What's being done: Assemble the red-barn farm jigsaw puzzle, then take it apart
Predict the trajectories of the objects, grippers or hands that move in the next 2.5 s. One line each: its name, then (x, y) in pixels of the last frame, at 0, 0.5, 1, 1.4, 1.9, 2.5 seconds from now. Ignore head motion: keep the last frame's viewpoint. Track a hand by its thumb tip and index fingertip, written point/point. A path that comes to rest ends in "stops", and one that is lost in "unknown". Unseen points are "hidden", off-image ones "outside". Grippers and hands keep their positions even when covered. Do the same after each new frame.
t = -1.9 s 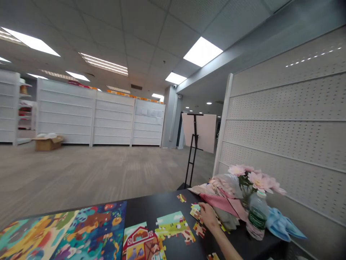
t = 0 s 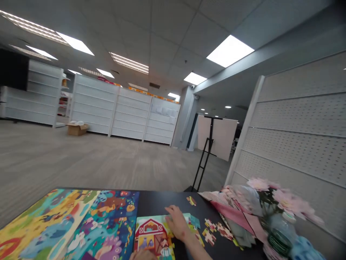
green and white puzzle piece: hidden (200, 224) (173, 254) outside stops
right hand: (171, 218)/(167, 209) (200, 221)/(198, 219) (180, 251)/(179, 243) outside/(167, 254) outside/(166, 254) outside/(168, 252)

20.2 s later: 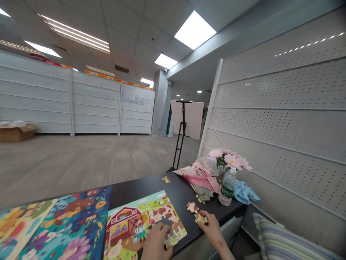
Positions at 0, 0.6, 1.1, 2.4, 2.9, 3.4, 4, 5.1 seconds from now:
white fence puzzle section: (170, 239) (169, 237) (170, 237) (159, 247) (159, 245) (158, 247) (160, 243) (160, 243)
yellow-green and brown puzzle piece: (200, 217) (201, 216) (182, 229) (175, 230) hidden hidden hidden hidden
cow-patterned puzzle piece: (192, 207) (192, 207) (192, 207) (192, 207) (192, 207) (192, 207) (193, 208) (172, 219)
left hand: (168, 250)/(171, 234) (164, 250)/(169, 229) (136, 241)/(139, 235) (134, 239)/(137, 239) (135, 240)/(137, 238) (135, 239)/(137, 239) (133, 240)/(136, 239) (131, 242)/(136, 238)
right hand: (200, 221)/(199, 213) (202, 217)/(202, 208) (184, 226)/(187, 227) outside/(160, 232) (163, 257)/(158, 238) (162, 258)/(156, 239) (190, 208)/(193, 208) (173, 214)/(171, 208)

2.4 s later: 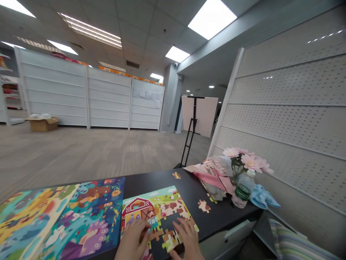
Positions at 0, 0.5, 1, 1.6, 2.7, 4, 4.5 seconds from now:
cow-patterned puzzle piece: (204, 206) (204, 206) (204, 206) (204, 207) (184, 215) (179, 216) (179, 216)
right hand: (174, 254)/(172, 226) (176, 251)/(171, 232) (175, 252)/(169, 233) (203, 207)/(205, 206) (185, 211)/(183, 205) (217, 204)/(215, 199) (211, 208)/(209, 201)

